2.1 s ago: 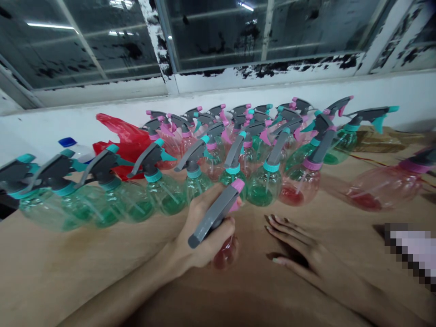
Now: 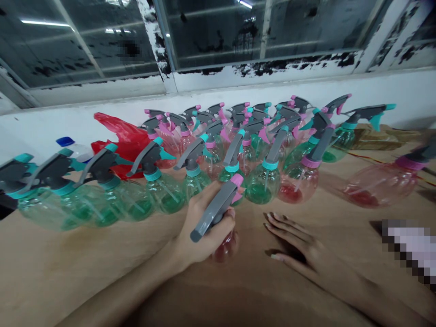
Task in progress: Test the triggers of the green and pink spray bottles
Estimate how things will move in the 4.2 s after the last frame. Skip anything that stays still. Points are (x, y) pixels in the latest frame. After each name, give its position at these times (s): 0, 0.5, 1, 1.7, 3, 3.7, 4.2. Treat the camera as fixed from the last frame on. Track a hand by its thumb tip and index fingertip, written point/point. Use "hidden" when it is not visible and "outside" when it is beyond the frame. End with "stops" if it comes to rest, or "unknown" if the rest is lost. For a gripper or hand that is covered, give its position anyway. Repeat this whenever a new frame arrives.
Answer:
pink spray bottle: (223, 223) (237, 222) (310, 228) (358, 198) (342, 173) stops
left hand: (232, 212)/(242, 203) (246, 212)/(247, 211) (325, 224)/(330, 212) (282, 247)/(286, 227) (266, 235)/(274, 229) stops
right hand: (278, 254)/(267, 225) (278, 255)/(268, 221) (297, 274)/(296, 223) (355, 219)/(357, 198) (351, 191)/(361, 166) unknown

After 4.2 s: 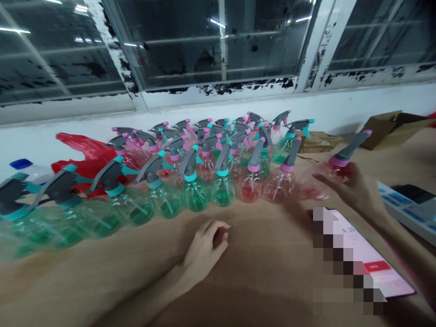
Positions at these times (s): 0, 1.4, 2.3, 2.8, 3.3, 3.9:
left hand: (222, 236)/(229, 232) (188, 232)/(191, 215) (182, 233)/(198, 209) (180, 233)/(189, 224) unknown

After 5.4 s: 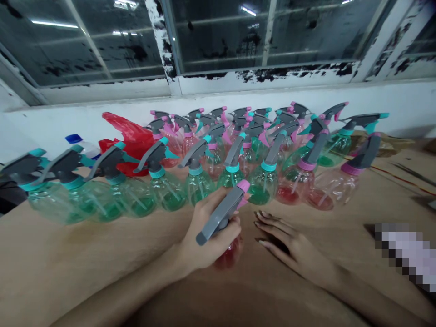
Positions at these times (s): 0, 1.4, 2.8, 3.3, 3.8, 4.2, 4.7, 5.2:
left hand: (235, 218)/(242, 214) (232, 221)/(248, 212) (234, 221)/(248, 206) (233, 220)/(241, 215) unknown

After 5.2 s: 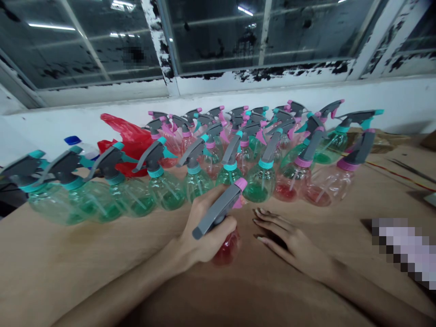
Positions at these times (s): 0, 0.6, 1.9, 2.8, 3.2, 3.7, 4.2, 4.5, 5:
pink spray bottle: (224, 225) hidden (279, 233) (415, 174) (371, 170) (368, 179) stops
green spray bottle: (45, 195) (45, 195) (45, 195) (45, 195) (45, 195) (45, 195) (45, 195) (45, 195) (35, 208)
right hand: (264, 241)/(253, 221) (264, 241)/(254, 221) (282, 287)/(278, 224) (408, 188)/(412, 164) (368, 183)/(376, 162) (377, 194)/(413, 161) (275, 239)/(265, 220) (183, 259)/(176, 251) (161, 280)/(152, 272)

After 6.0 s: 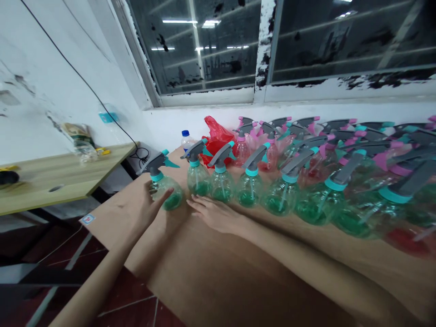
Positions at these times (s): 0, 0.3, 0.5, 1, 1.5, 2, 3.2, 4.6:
green spray bottle: (163, 186) (165, 192) (176, 205) (292, 252) (357, 285) (366, 270) (360, 256) (356, 256)
left hand: (173, 189)/(161, 182) (174, 197)/(161, 191) (186, 212)/(170, 204) (323, 288)/(275, 236) outside/(410, 242) (380, 261)/(413, 246) (371, 246)/(382, 241) (364, 250)/(392, 234)
right hand: (193, 215)/(187, 202) (193, 215)/(186, 206) (205, 234)/(205, 215) (289, 289)/(290, 226) outside/(328, 245) outside/(345, 244) (363, 312)/(350, 250) (358, 306)/(349, 252)

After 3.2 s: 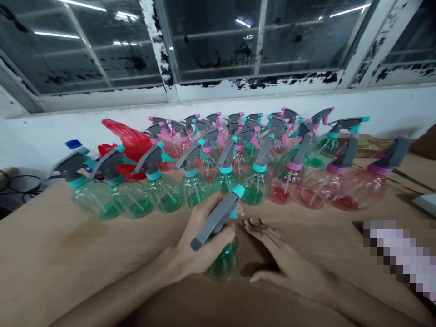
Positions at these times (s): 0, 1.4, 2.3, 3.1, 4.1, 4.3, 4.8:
left hand: (231, 225)/(238, 218) (230, 230)/(243, 209) (232, 227)/(240, 220) (232, 224)/(241, 199) (229, 225)/(236, 218) (229, 229)/(240, 208) (230, 225)/(241, 211)
right hand: (256, 277)/(247, 227) (256, 272)/(247, 228) (255, 270)/(247, 228) stops

